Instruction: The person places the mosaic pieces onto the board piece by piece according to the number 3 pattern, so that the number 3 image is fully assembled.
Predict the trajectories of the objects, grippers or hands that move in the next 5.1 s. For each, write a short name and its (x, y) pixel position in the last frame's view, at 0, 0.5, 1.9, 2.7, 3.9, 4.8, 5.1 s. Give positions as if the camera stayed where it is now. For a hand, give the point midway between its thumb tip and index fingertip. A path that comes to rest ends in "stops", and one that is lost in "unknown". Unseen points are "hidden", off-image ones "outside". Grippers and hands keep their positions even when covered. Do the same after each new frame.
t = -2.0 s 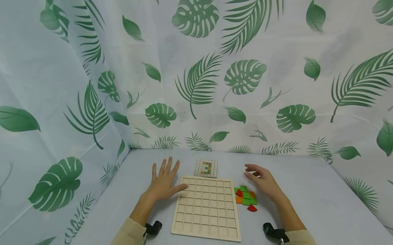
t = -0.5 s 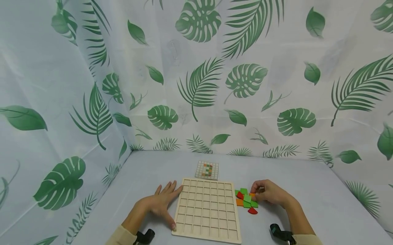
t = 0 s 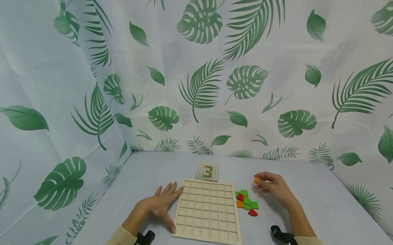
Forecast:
orange square tile: (257, 180) (247, 165) (204, 177) (201, 184) (201, 190) stops
right hand: (261, 178) (251, 165) (209, 179) (207, 184) (206, 190) (206, 186) (212, 180)

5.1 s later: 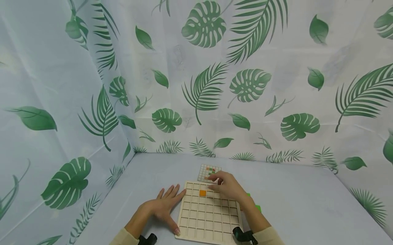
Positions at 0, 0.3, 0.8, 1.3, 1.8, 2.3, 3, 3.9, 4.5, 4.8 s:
green square tile: (250, 204) (250, 204) (250, 204) (250, 204) (250, 204) (250, 204) (249, 204) (243, 185) (240, 181) (232, 176)
right hand: (215, 182) (225, 180) (238, 179) (246, 181) (250, 185) (255, 199) (256, 204) (247, 184) (244, 181) (236, 178)

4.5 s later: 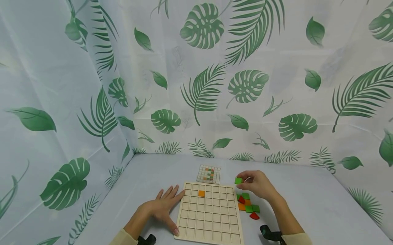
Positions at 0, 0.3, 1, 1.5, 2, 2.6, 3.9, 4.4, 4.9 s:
green square tile: (238, 181) (231, 177) (215, 173) (211, 172) (208, 180) (208, 189) (208, 194) stops
right hand: (242, 182) (235, 178) (222, 175) (217, 174) (215, 181) (215, 190) (214, 194) (215, 193) (227, 178)

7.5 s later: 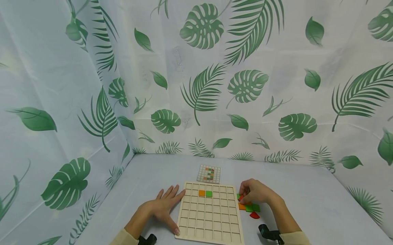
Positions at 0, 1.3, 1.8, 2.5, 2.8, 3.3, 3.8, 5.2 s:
red quarter-circle tile: (241, 198) (220, 178) (215, 181) (215, 188) (215, 190) (216, 194) stops
right hand: (247, 199) (226, 177) (220, 179) (221, 186) (221, 189) (221, 191) (220, 193) (229, 180)

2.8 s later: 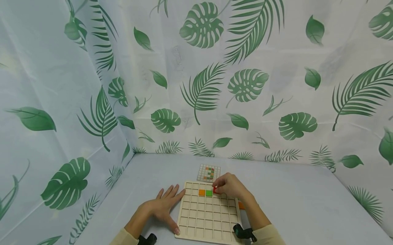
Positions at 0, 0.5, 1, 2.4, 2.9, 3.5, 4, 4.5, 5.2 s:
right hand: (221, 188) (221, 191) (220, 193) (229, 179) (236, 180) (241, 186) (243, 190) (244, 195) (244, 195)

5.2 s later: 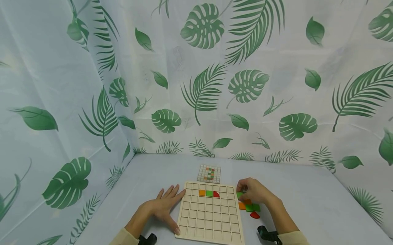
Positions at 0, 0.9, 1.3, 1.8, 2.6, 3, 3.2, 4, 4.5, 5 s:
green square tile: (240, 195) (236, 185) (234, 178) (228, 178) (220, 185) (219, 189) (217, 193) (217, 200) stops
right hand: (244, 196) (241, 182) (240, 176) (235, 178) (226, 185) (225, 190) (224, 192) (223, 199) stops

